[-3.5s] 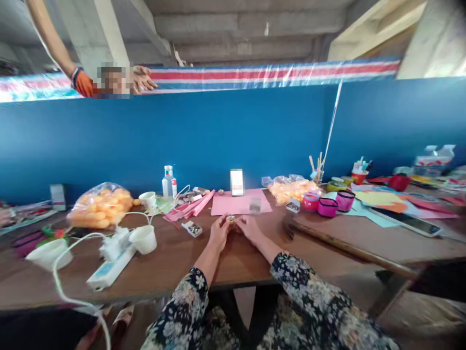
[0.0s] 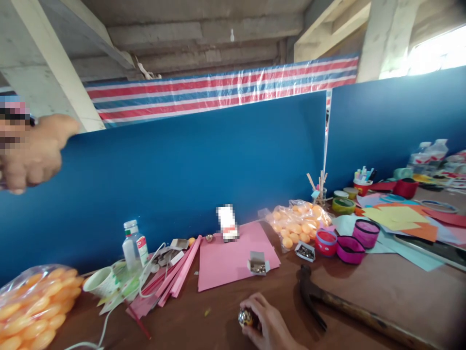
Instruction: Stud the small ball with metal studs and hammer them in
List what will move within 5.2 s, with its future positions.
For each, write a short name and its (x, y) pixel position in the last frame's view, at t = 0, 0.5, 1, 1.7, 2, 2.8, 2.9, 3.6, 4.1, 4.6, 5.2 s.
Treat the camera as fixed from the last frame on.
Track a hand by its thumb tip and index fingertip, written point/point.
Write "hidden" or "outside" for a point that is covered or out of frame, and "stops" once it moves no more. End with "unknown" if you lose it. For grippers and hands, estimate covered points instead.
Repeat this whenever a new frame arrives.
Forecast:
small yellow ball with metal studs: (245, 318) (245, 319) (246, 314) (245, 307) (243, 308) (241, 319) (242, 317) (239, 319) (243, 321) stops
right hand: (252, 332)/(242, 310) (252, 331)/(243, 309) (250, 322)/(244, 304) (248, 316)/(245, 298) (248, 320)/(246, 300) (247, 332)/(240, 308) (247, 332)/(240, 308) (246, 332)/(239, 307) (248, 325)/(241, 307) (249, 331)/(241, 308) (247, 321)/(241, 313)

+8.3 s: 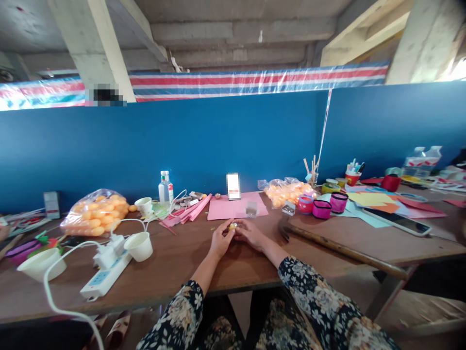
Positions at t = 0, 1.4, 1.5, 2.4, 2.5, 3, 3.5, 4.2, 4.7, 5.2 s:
right hand: (236, 228)/(234, 222) (249, 213)/(249, 212) (250, 212)/(249, 212) (250, 210)/(250, 210) (250, 210)/(250, 210) (238, 224)/(237, 223) (238, 228)/(238, 229) stops

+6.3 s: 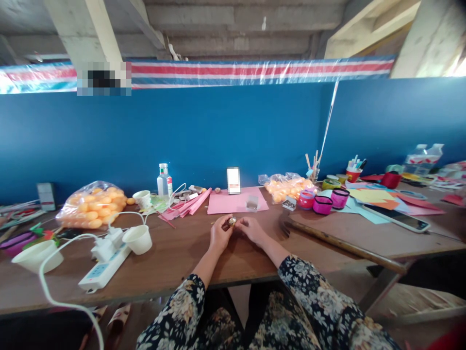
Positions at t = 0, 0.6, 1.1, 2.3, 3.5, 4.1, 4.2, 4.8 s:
right hand: (236, 223)/(237, 227) (235, 223)/(237, 228) (234, 224)/(238, 228) (238, 221)/(237, 217) stops

